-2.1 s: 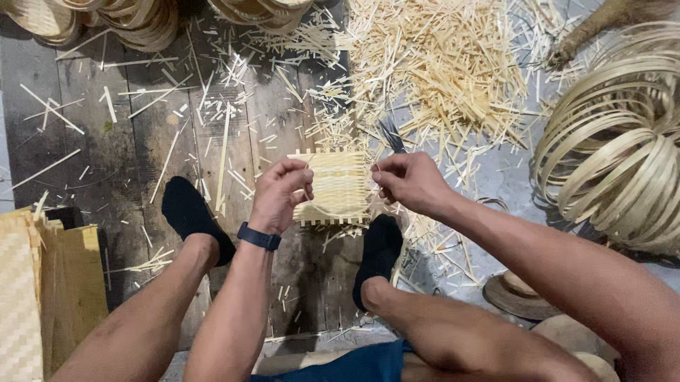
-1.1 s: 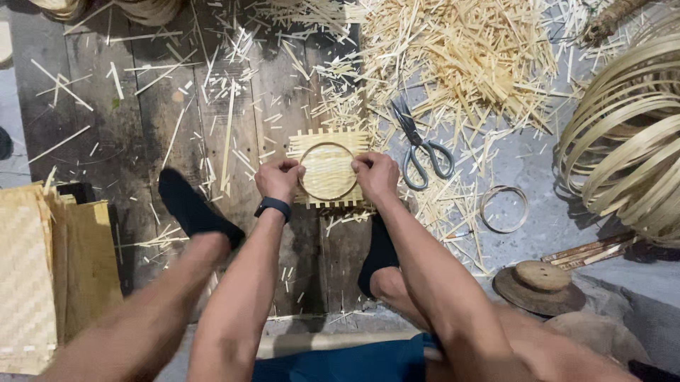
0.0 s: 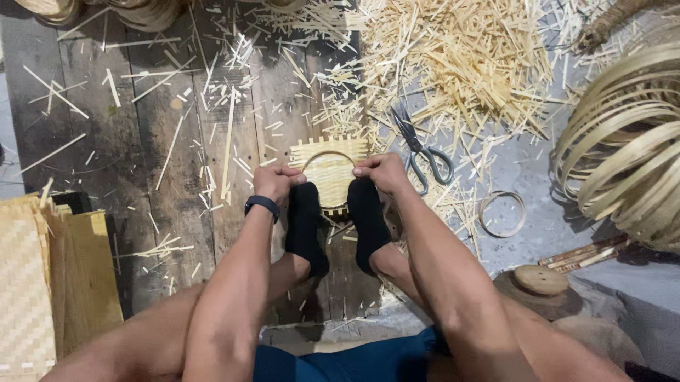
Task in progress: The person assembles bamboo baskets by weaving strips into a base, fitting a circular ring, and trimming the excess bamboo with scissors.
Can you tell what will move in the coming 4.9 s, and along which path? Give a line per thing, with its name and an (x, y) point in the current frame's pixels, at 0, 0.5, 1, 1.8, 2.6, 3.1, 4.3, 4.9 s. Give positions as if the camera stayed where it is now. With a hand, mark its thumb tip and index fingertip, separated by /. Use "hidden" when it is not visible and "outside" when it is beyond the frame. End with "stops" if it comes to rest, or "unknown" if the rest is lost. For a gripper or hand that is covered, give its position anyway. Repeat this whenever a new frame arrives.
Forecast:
woven bamboo mat (basket base): (329, 176) (339, 169) (343, 174) (339, 173) (332, 177) (360, 136) (347, 139) (351, 144)
thin bamboo ring: (328, 179) (333, 175) (336, 178) (336, 176) (331, 179) (352, 138) (344, 159) (347, 164)
metal scissors: (418, 150) (418, 150) (418, 150) (418, 150) (418, 150) (418, 150) (392, 181) (396, 170)
left hand: (303, 178)/(297, 173) (334, 153)/(332, 145) (333, 152)/(333, 147) (332, 148)/(329, 151) (316, 153)/(314, 159) (341, 157)/(342, 145) (352, 174)/(347, 148) (352, 180)/(352, 153)
right hand: (356, 172)/(359, 166) (328, 195)/(326, 211) (342, 201)/(334, 212) (353, 152)/(358, 162) (336, 149)/(348, 161) (494, 143)/(505, 139) (388, 199)/(409, 198) (405, 182)/(418, 176)

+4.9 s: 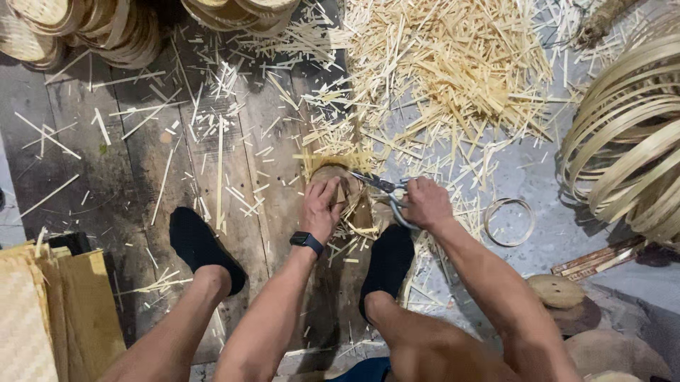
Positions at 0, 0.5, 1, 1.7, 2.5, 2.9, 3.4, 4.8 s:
woven bamboo mat (basket base): (333, 173) (338, 183) (344, 193) (338, 196) (335, 197) (333, 197) (335, 196) (330, 213)
thin bamboo ring: (334, 189) (336, 191) (342, 195) (336, 197) (333, 198) (332, 197) (335, 196) (330, 213)
metal scissors: (389, 189) (392, 186) (388, 186) (390, 189) (388, 188) (388, 187) (408, 180) (435, 163)
round wooden mold with block handle: (333, 186) (337, 189) (343, 197) (338, 197) (336, 198) (332, 197) (335, 196) (330, 212)
left hand: (341, 205)/(338, 178) (346, 208)/(339, 179) (336, 205)/(340, 182) (340, 210)/(330, 179) (340, 209)/(329, 182) (338, 211)/(340, 186) (340, 213)/(348, 190) (313, 229)/(316, 228)
right hand: (400, 200)/(414, 192) (402, 197)/(416, 184) (399, 201)/(412, 183) (406, 202)/(412, 187) (401, 197)/(409, 184) (395, 197)/(409, 184) (413, 189)/(419, 181) (356, 207)/(356, 212)

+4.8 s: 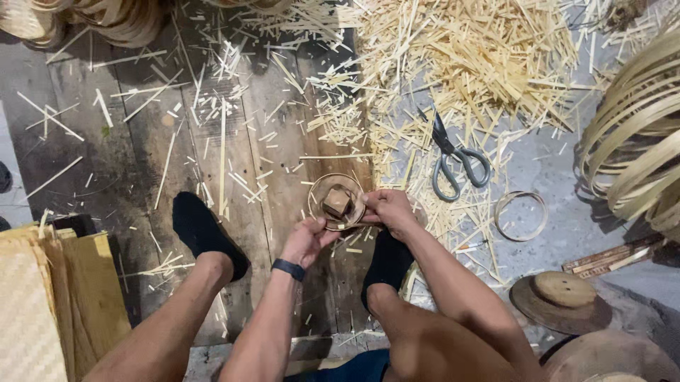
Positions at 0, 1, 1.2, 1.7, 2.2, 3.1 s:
woven bamboo mat (basket base): (337, 202) (344, 206) (344, 203) (338, 187) (338, 179) (328, 178)
thin bamboo ring: (337, 202) (344, 201) (344, 199) (336, 183) (336, 175) (327, 176)
round wooden mold with block handle: (337, 201) (344, 216) (344, 214) (342, 197) (344, 197) (349, 193)
left hand: (319, 217)/(322, 216) (337, 205)/(339, 189) (336, 199)/(338, 189) (336, 186)/(331, 171) (324, 171)/(325, 173) (325, 159)/(315, 170)
right hand: (363, 196)/(363, 202) (352, 201)/(346, 190) (352, 197)/(348, 188) (343, 198)/(351, 192) (347, 190)/(349, 194) (357, 185)/(350, 183)

